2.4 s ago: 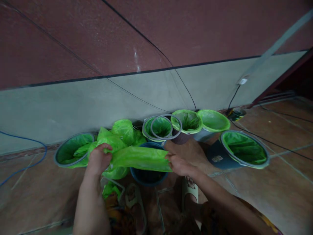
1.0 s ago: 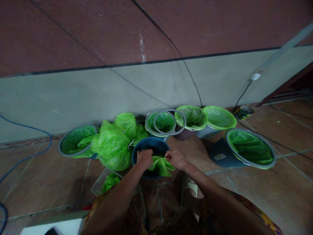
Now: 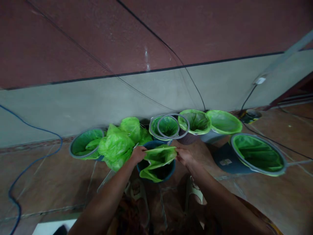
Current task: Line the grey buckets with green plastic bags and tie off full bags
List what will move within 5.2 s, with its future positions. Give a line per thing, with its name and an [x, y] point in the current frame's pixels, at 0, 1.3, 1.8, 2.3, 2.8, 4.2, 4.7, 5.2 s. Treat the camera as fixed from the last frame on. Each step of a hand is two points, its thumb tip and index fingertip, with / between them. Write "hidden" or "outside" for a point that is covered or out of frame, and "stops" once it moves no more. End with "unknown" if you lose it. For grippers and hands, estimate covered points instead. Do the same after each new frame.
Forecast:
green plastic bag: [157, 162] [157, 154] [155, 156] [155, 160] [155, 161] [156, 162] stops
left hand: [145, 155]/[148, 153] [140, 149]/[141, 150] [137, 156]/[137, 154] unknown
right hand: [173, 148]/[171, 151] [172, 149]/[172, 148] [174, 155]/[174, 153] unknown

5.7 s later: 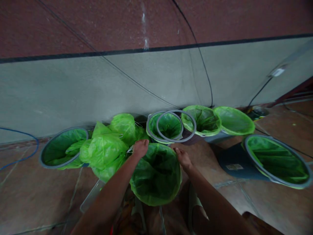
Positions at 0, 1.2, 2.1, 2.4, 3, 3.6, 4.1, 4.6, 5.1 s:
green plastic bag: [156, 174] [157, 174] [160, 178] [160, 178] [160, 178] [163, 176] [166, 177] stops
left hand: [148, 141]/[147, 144] [156, 147]/[155, 146] [154, 150]/[156, 152] [152, 150]/[154, 146] [152, 154]/[154, 153] [152, 153]/[152, 143] [157, 151]/[157, 146] [153, 156]/[156, 157] [162, 149]/[161, 148]
right hand: [176, 147]/[172, 150] [168, 151]/[166, 150] [172, 152]/[168, 151] [173, 154]/[171, 151] [174, 155]/[171, 154] [175, 154]/[175, 154] [185, 157]/[187, 155] [179, 155]/[176, 152] [172, 150]/[170, 148]

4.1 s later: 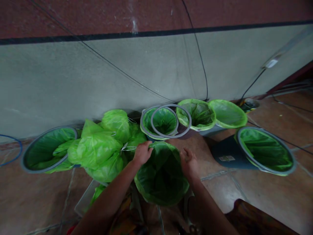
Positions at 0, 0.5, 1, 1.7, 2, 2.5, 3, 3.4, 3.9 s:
left hand: [152, 148]/[152, 143] [148, 153]/[151, 154] [157, 147]/[156, 145] [144, 141]/[145, 142] [151, 147]/[152, 144] [144, 156]/[147, 157] [158, 146]/[156, 147] [151, 150]/[151, 140] [147, 141]/[149, 143]
right hand: [180, 153]/[182, 150] [174, 151]/[171, 148] [167, 146]/[165, 144] [179, 164]/[182, 160] [168, 150]/[168, 145] [169, 156]/[168, 158] [162, 147]/[161, 147] [169, 151]/[168, 149] [174, 150]/[176, 148]

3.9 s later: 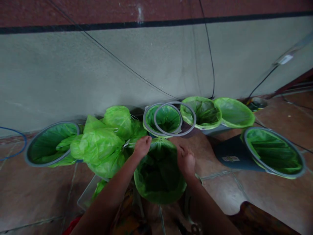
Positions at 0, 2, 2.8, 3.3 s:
grey plastic rim ring: [175, 118] [176, 118] [159, 171] [160, 170]
left hand: [150, 139]/[151, 141] [144, 142]/[141, 136] [132, 167]/[135, 165] [135, 169]/[136, 166]
right hand: [177, 149]/[178, 146] [186, 127]/[187, 132] [183, 173]/[183, 181] [185, 172]/[187, 175]

